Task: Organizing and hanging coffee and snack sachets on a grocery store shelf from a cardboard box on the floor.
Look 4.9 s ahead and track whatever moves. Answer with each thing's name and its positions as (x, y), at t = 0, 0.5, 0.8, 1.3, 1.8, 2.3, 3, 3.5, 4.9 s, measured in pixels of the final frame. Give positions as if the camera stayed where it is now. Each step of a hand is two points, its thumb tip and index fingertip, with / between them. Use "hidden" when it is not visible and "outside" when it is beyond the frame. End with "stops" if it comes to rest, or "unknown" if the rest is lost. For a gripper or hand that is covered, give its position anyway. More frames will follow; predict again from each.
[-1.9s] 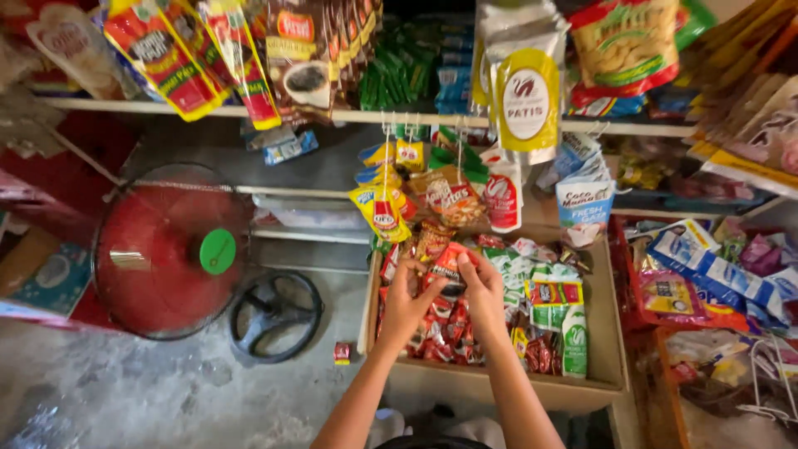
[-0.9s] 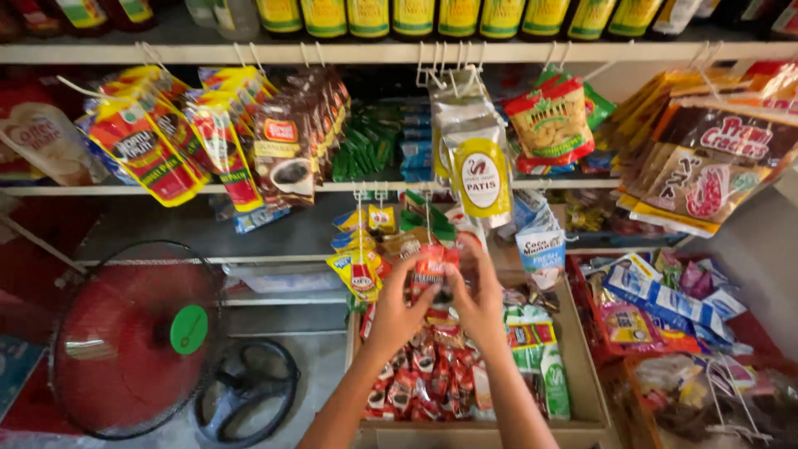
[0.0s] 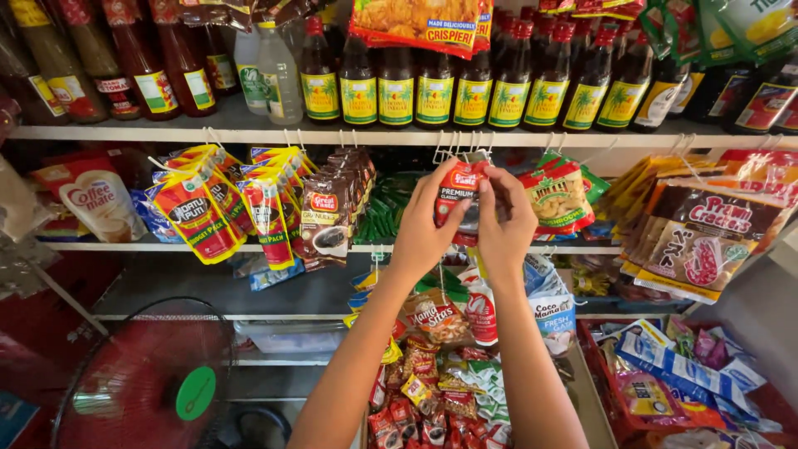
red Great Taste Premium coffee sachet: (460, 196) (464, 197) (463, 193) (457, 192) (441, 188) (419, 185) (411, 172) stops
left hand: (467, 203)/(453, 161) (469, 206)/(455, 165) (469, 204)/(457, 161) (463, 200)/(448, 160) (450, 199)/(437, 163) (426, 195)/(414, 160) (429, 298)/(420, 270) outside/(423, 437) (433, 421)/(430, 415)
right hand: (487, 184)/(490, 170) (490, 184)/(485, 171) (492, 185)/(488, 169) (485, 181)/(480, 167) (457, 175)/(456, 160) (435, 179)/(430, 166) (439, 300)/(433, 277) outside (454, 427)/(456, 410)

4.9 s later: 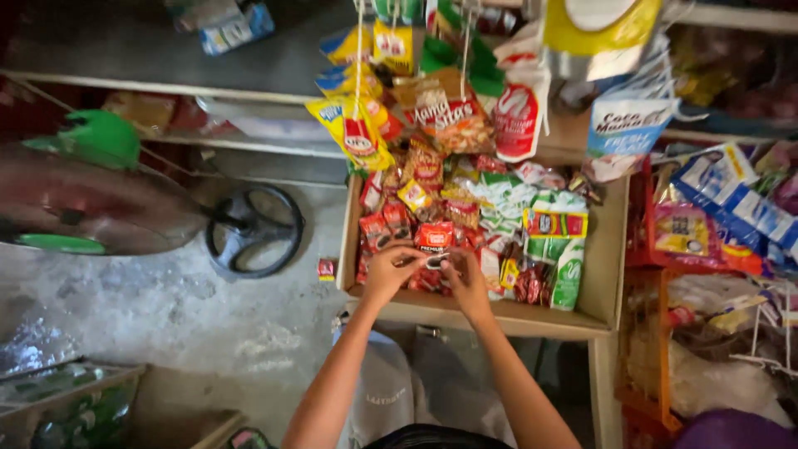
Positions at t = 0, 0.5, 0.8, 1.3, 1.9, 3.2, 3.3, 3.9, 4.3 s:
red Great Taste Premium coffee sachet: (434, 243) (451, 97) outside outside outside hidden hidden hidden hidden
left hand: (422, 260)/(420, 254) (423, 160)/(414, 118) (411, 27)/outside outside outside (432, 300)/(433, 286) (429, 301)/(431, 286) (424, 298)/(427, 281) (441, 283)/(428, 259)
right hand: (445, 267)/(451, 250) (453, 166)/(487, 114) (446, 35)/outside outside outside (451, 305)/(445, 294) (447, 308)/(441, 297) (442, 298)/(437, 293) (454, 289)/(453, 286)

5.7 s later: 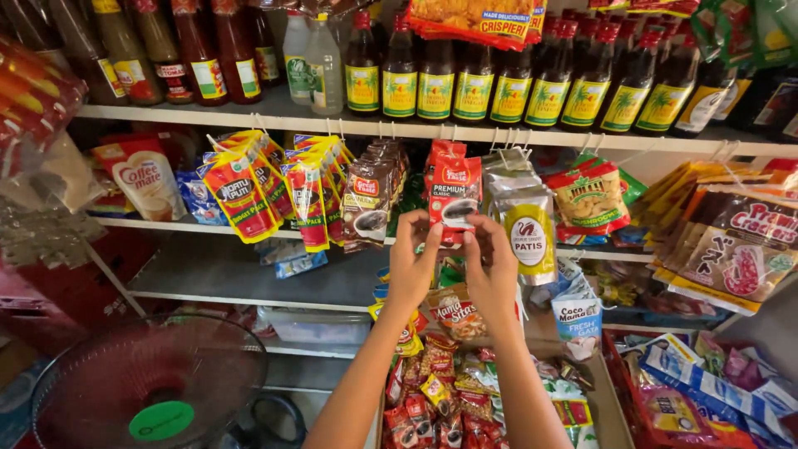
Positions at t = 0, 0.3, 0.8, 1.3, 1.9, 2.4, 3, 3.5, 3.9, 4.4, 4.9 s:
red Great Taste Premium coffee sachet: hidden hidden hidden hidden hidden hidden hidden (442, 408) (456, 395) (444, 338) (474, 239)
left hand: (438, 229)/(430, 220) (439, 227)/(432, 218) (436, 227)/(429, 220) (435, 272)/(421, 250) outside/(443, 440) (413, 444)/(388, 418) (432, 425)/(418, 395) (453, 430)/(438, 409) (454, 417)/(440, 399) (429, 355)/(424, 350) (451, 264)/(441, 237)
right hand: (466, 236)/(469, 220) (467, 236)/(471, 218) (464, 237)/(468, 219) (450, 283)/(457, 256) outside/(449, 444) outside/(449, 448) (439, 407)/(441, 407) (479, 438)/(477, 433) (465, 416)/(470, 403) (453, 359)/(458, 356) (483, 270)/(490, 243)

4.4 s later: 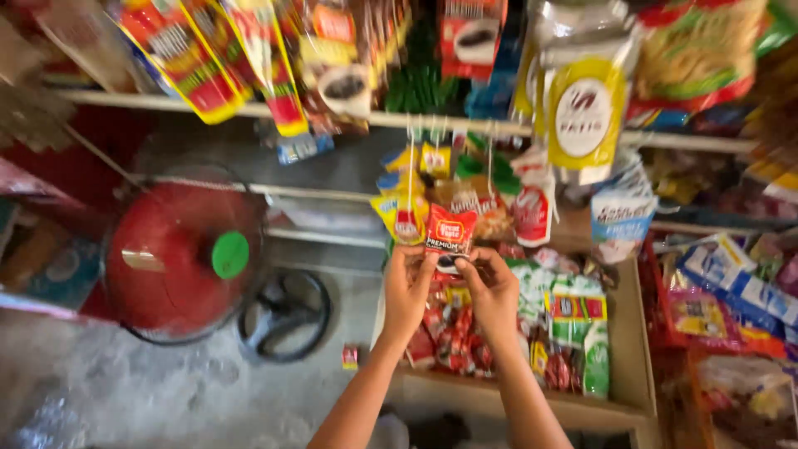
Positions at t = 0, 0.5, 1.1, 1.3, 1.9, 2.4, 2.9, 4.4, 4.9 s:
red Great Taste Premium coffee sachet: (449, 239) (496, 79) (496, 70) (488, 80) (476, 62) (476, 62) (476, 62) (476, 62) hidden
red Great Taste Premium coffee sachet: hidden hidden hidden hidden hidden hidden hidden (473, 145) (469, 70)
left hand: (432, 257)/(427, 252) (460, 137)/(450, 98) (466, 126)/(459, 87) (460, 125)/(454, 91) (455, 249)/(455, 233) (446, 363)/(447, 351) (444, 380)/(441, 354) (448, 183)/(432, 156) (446, 101)/(435, 77)
right hand: (461, 263)/(467, 261) (507, 147)/(524, 105) (513, 131)/(525, 94) (502, 132)/(516, 99) (461, 258)/(465, 242) (469, 372)/(457, 357) (461, 383)/(448, 365) (506, 174)/(508, 146) (501, 93)/(504, 66)

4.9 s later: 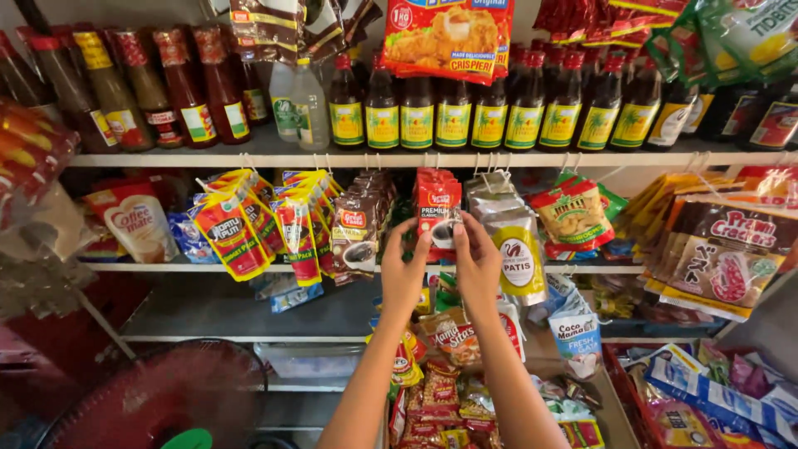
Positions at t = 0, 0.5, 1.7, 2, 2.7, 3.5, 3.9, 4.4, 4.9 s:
red Great Taste Premium coffee sachet: hidden hidden hidden hidden outside (446, 292) (445, 234) (441, 242) (441, 242)
left hand: (428, 235)/(418, 222) (434, 244)/(421, 228) outside outside outside (434, 321)/(424, 292) (434, 264)/(423, 235) (436, 319)/(411, 288) outside
right hand: (460, 228)/(459, 214) (458, 242)/(461, 224) outside outside outside (454, 325)/(466, 296) (456, 263)/(466, 238) (450, 319)/(469, 290) outside

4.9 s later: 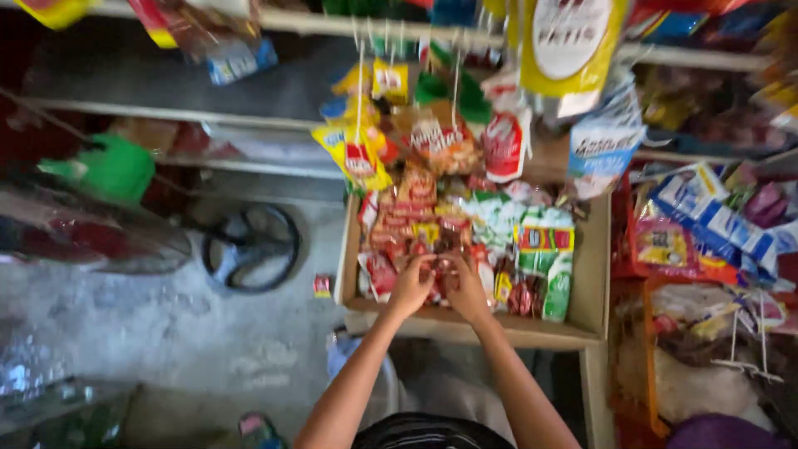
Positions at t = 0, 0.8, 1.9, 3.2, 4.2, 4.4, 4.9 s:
red Great Taste Premium coffee sachet: hidden (429, 261) (468, 250) (430, 94) (411, 9) (408, 6) (414, 21)
left hand: (433, 271)/(433, 255) (421, 280)/(419, 266) (458, 270)/(454, 263) (378, 162)/(369, 112) (380, 79)/(365, 23) (378, 77)/(362, 19) (388, 88)/(366, 26)
right hand: (447, 273)/(442, 255) (425, 281)/(422, 254) (475, 273)/(482, 252) (443, 159)/(461, 119) (434, 69)/(445, 34) (433, 70)/(446, 32) (430, 81)/(444, 40)

